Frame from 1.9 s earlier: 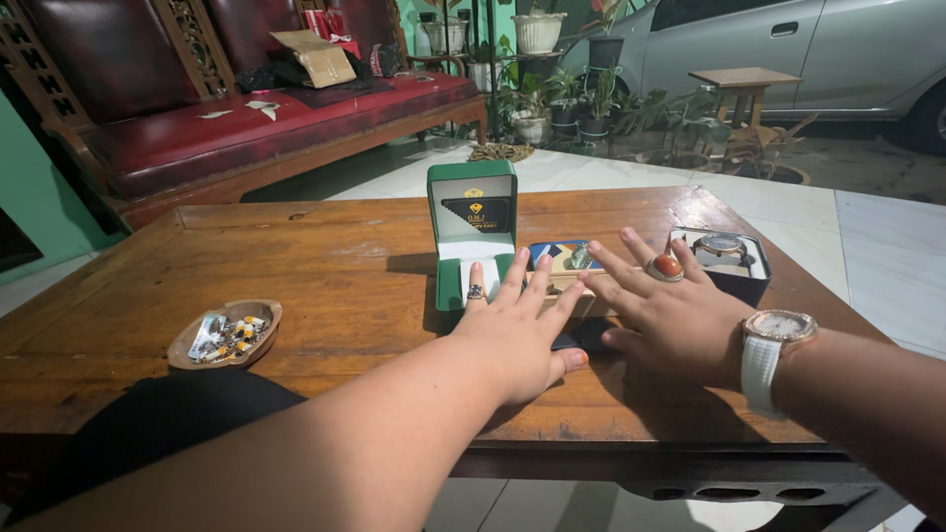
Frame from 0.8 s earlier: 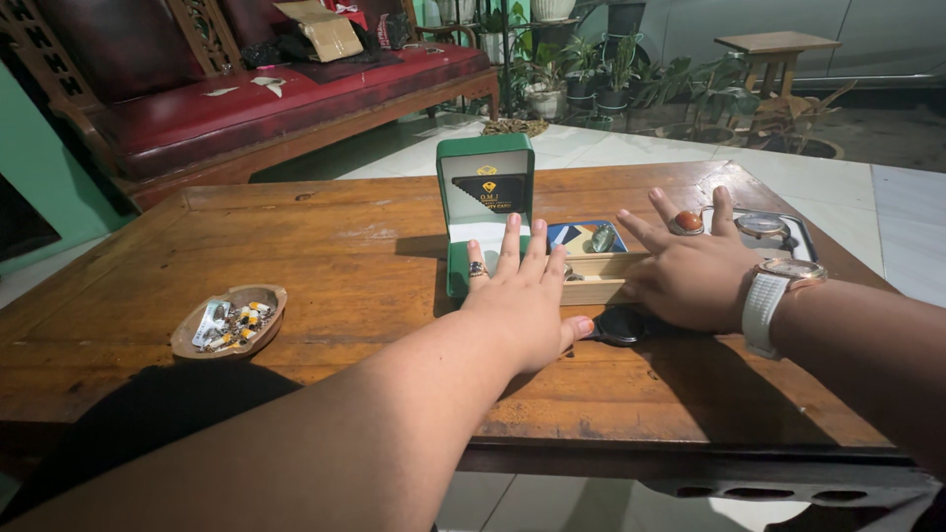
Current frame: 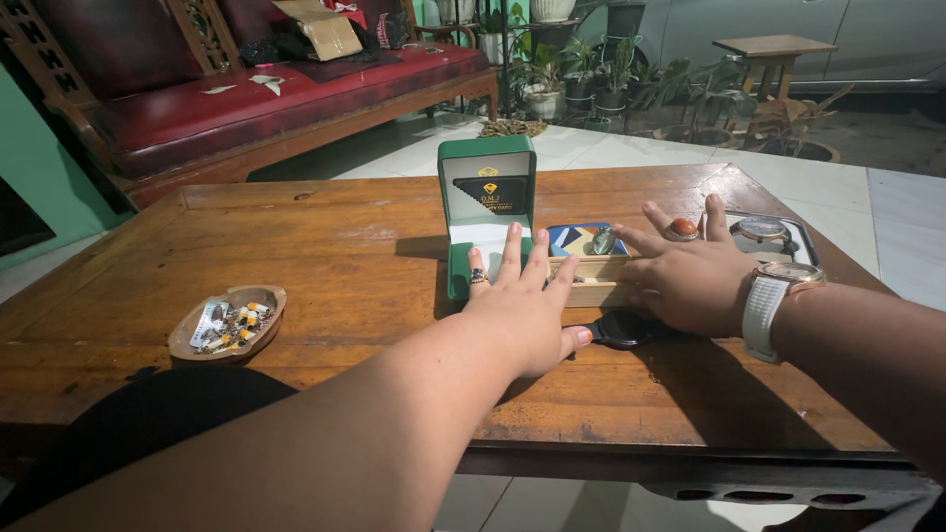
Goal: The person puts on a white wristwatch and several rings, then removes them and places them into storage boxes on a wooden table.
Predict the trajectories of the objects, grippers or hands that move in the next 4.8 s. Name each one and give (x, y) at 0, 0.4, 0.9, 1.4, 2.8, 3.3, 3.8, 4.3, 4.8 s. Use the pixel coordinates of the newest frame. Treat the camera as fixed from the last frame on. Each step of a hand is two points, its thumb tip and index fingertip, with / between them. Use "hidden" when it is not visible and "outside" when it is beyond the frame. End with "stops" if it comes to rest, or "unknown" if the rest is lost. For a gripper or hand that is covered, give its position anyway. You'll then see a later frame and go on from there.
silver band ring: hidden hidden hidden hidden (627, 199) (618, 231) (610, 250) (563, 262) (557, 265)
left hand: (589, 335)/(573, 253) (588, 342)/(576, 261) (590, 340)/(578, 257) (589, 344)/(582, 273) (615, 257)/(617, 213) (635, 308)/(665, 218) (602, 338)/(649, 221) (589, 317)/(583, 222) (588, 315)/(575, 227)
right hand: (635, 303)/(622, 280) (639, 297)/(635, 267) (638, 288)/(649, 286) (636, 286)/(642, 279) (644, 201)/(631, 211) (638, 244)/(602, 208) (624, 261)/(591, 222) (620, 322)/(592, 245) (608, 325)/(589, 248)

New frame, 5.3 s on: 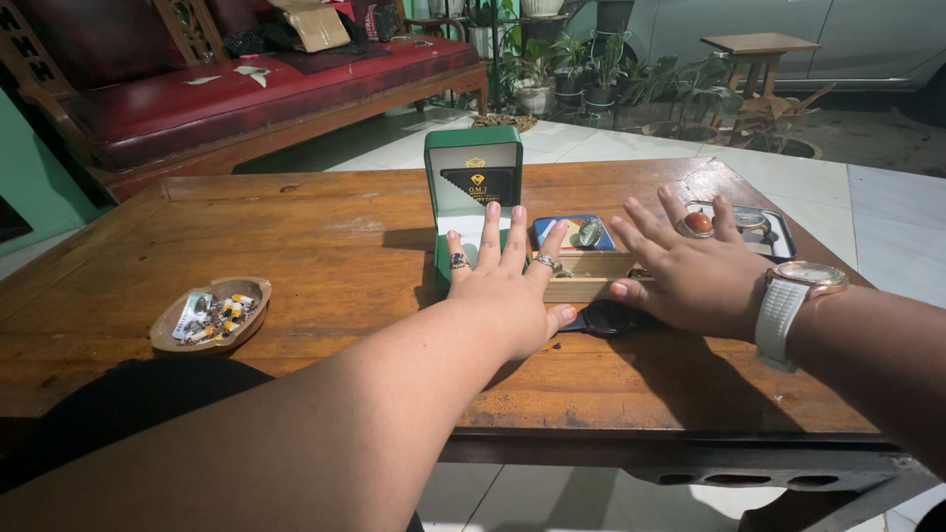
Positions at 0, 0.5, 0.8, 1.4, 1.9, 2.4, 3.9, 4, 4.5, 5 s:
silver band ring: (547, 262) (539, 256) (542, 256) (607, 248) (625, 259) (627, 286) (560, 266) (560, 267) (557, 267) (551, 260)
gold patterned ring: hidden hidden hidden (628, 211) (639, 218) (623, 233) (536, 246) (536, 246) (532, 247) (529, 241)
left hand: (575, 311)/(562, 222) (580, 296)/(554, 213) (584, 317)/(557, 220) (635, 307)/(622, 235) (628, 305)/(628, 267) (613, 332)/(643, 297) (590, 319)/(577, 229) (590, 321)/(577, 232) (586, 319)/(573, 230) (582, 311)/(566, 225)
right hand: (614, 289)/(613, 216) (579, 300)/(577, 277) (572, 284)/(578, 273) (638, 223)/(637, 186) (637, 233)/(622, 212) (627, 245)/(606, 229) (610, 306)/(588, 227) (610, 303)/(591, 226) (615, 304)/(597, 222) (623, 295)/(610, 219)

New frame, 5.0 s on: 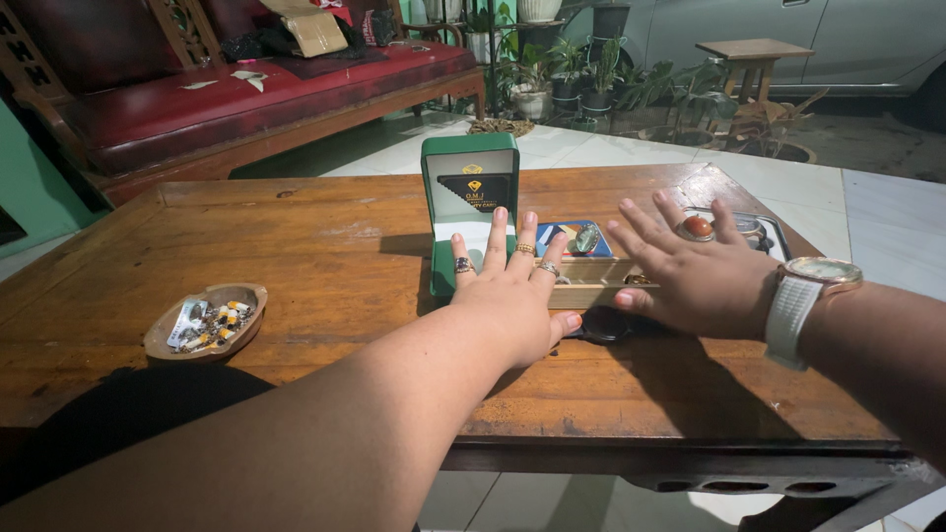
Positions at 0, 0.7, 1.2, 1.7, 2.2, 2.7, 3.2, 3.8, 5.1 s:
large green stone ring: (585, 238) (585, 238) (585, 238) (585, 238) (585, 238) (585, 238) (585, 238) (582, 243) (576, 217)
gold patterned ring: (526, 248) (526, 250) (525, 252) (533, 238) (532, 191) (496, 230) (497, 236) (503, 239) hidden
left hand: (579, 318)/(563, 233) (578, 328)/(557, 279) (582, 331)/(557, 286) (587, 309)/(570, 258) (583, 255)/(573, 254) (534, 295)/(528, 250) (539, 310)/(533, 264) (537, 316)/(538, 266) (590, 228)/(535, 184)
right hand: (620, 301)/(607, 226) (650, 277)/(638, 269) (629, 280)/(625, 282) (612, 240)/(611, 242) (604, 242)/(599, 251) (634, 279)/(621, 270) (622, 292)/(566, 287) (611, 252)/(574, 225) (602, 206)/(575, 190)

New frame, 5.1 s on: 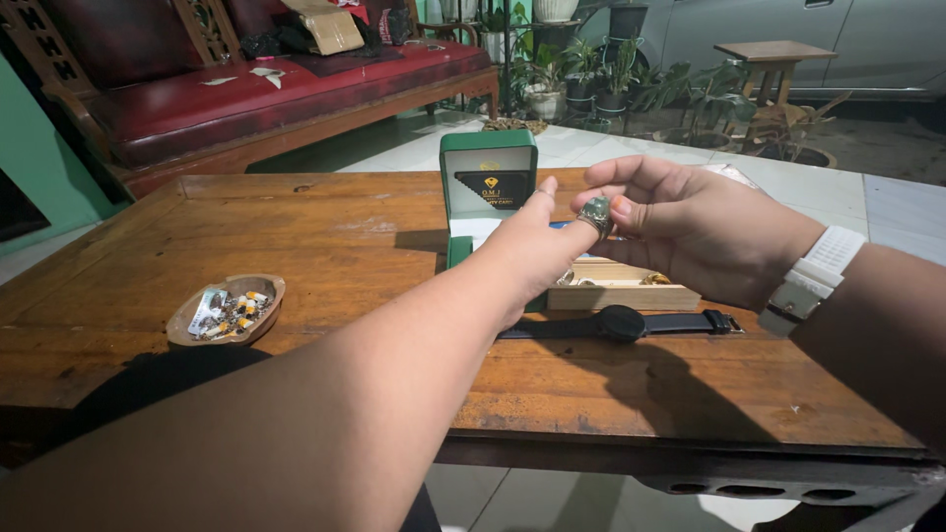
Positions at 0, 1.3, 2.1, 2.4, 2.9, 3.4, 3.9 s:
large green stone ring: (596, 211) (569, 231) (585, 275) (598, 281) (596, 283) (596, 266) (597, 268)
silver band ring: hidden (548, 197) (560, 224) (570, 217) (571, 217) (583, 212) (576, 204)
gold patterned ring: hidden (523, 197) (526, 209) (536, 203) (538, 200) (543, 195) (548, 189)
left hand: (606, 224)/(550, 179) (589, 217)/(551, 178) (598, 276)/(570, 186) (617, 286)/(583, 175) (608, 284)/(582, 175) (581, 263)/(587, 239) (612, 249)/(591, 186)
right hand: (619, 202)/(592, 185) (627, 224)/(616, 194) (613, 310)/(589, 227) (615, 305)/(597, 221) (621, 302)/(610, 215) (633, 284)/(628, 264) (618, 294)/(599, 235)

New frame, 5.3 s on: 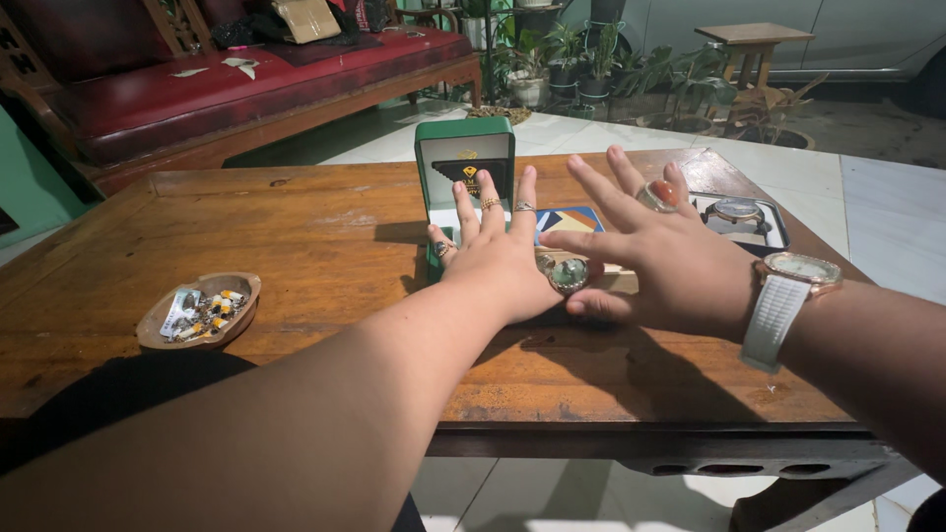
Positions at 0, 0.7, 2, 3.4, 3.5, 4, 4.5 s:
large green stone ring: (569, 273) (567, 265) (539, 211) (571, 238) (568, 240) (575, 246) (578, 244)
silver band ring: (525, 207) (522, 183) (499, 160) hidden hidden hidden hidden
gold patterned ring: (491, 202) (488, 180) (470, 165) (514, 182) (516, 187) hidden hidden
left hand: (596, 290)/(525, 167) (569, 270)/(523, 140) (550, 199)/(492, 117) (578, 250)/(559, 248) (575, 247)/(559, 240) (569, 255)/(563, 251) (589, 251)/(578, 233)
right hand: (573, 316)/(540, 244) (583, 298)/(547, 251) (591, 286)/(554, 233) (598, 257)/(557, 227) (581, 267)/(546, 222) (583, 273)/(551, 230) (582, 274)/(549, 229)

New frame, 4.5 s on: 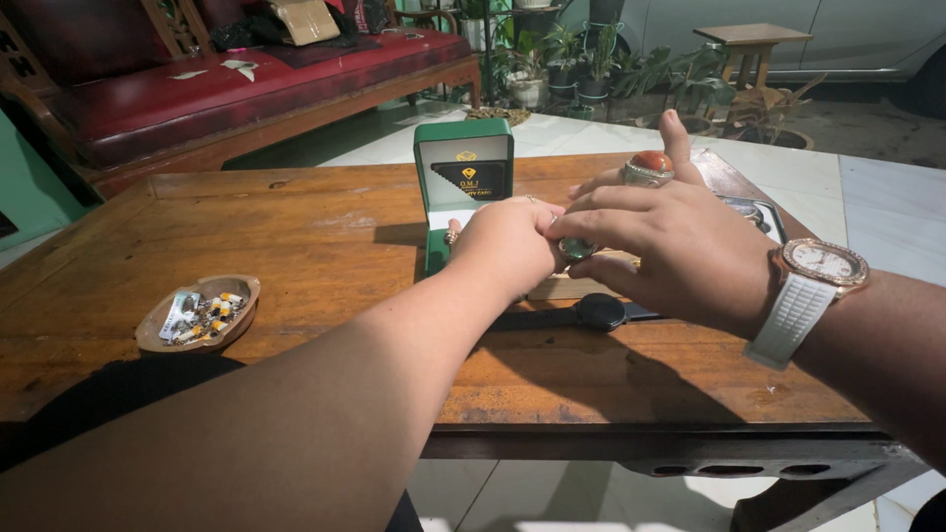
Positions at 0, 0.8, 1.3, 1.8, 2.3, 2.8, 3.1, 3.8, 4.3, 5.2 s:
large green stone ring: (576, 247) (633, 208) (607, 252) (603, 264) hidden hidden hidden hidden hidden (609, 266)
silver band ring: hidden (512, 179) (529, 226) (533, 230) (537, 229) (541, 224) (569, 239) (592, 242) (595, 240) (588, 234)
gold patterned ring: hidden (482, 174) (494, 206) (495, 206) (499, 205) (501, 198) (527, 195) (555, 189) (553, 189) (504, 169)
left hand: (587, 253)/(577, 235) (541, 228)/(520, 164) (554, 282)/(544, 190) (555, 282)/(551, 197) (557, 283)/(555, 196) (543, 285)/(561, 193) (531, 300)/(589, 239) (544, 262)/(615, 247) (534, 271)/(600, 253) (556, 233)/(567, 208)
right hand: (581, 277)/(548, 232) (630, 232)/(624, 203) (611, 270)/(587, 246) (620, 276)/(574, 268) (613, 268)/(578, 255) (589, 257)/(573, 172) (585, 275)/(559, 206) (596, 275)/(578, 240) (597, 271)/(588, 240) (592, 247)/(586, 228)

